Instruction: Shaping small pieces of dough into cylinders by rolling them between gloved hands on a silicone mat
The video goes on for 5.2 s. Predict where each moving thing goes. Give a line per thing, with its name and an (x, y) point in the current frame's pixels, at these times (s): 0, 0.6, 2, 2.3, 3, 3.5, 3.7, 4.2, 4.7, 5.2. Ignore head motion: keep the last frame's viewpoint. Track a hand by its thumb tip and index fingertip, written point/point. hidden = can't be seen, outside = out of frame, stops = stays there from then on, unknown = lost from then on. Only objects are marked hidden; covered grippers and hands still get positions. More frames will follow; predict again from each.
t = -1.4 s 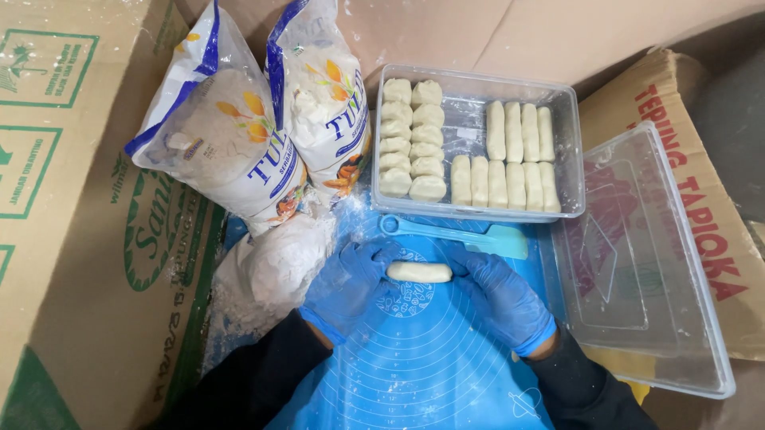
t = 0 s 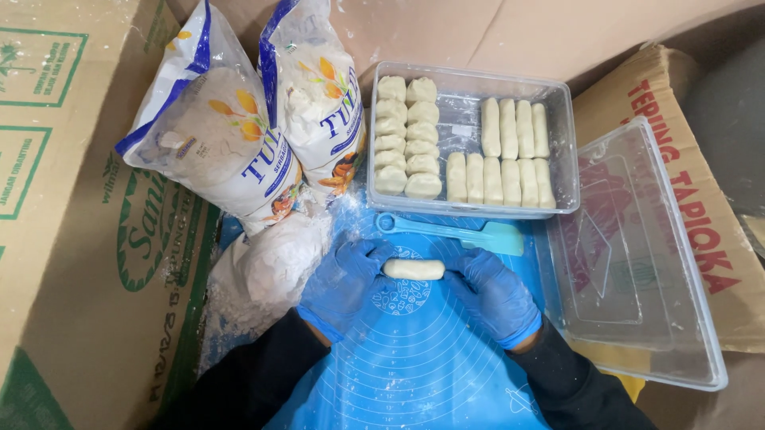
pale dough cylinder: (414, 269) (416, 274) (418, 284) (418, 284) (417, 294) stops
left hand: (398, 286)/(396, 245) (404, 291)/(401, 257) (396, 290)/(399, 260) (413, 307)/(404, 260) (406, 320)/(402, 271) (404, 319)/(400, 272) (404, 318)/(398, 274) (405, 319)/(399, 272) (403, 318)/(406, 285) (413, 323)/(407, 277)
right hand: (443, 275)/(438, 262) (441, 292)/(429, 258) (445, 285)/(437, 265) (437, 300)/(436, 253) (450, 300)/(445, 287) (452, 298)/(449, 289) (450, 301)/(446, 286) (451, 300)/(445, 279) (447, 308)/(441, 291) (441, 319)/(436, 282)

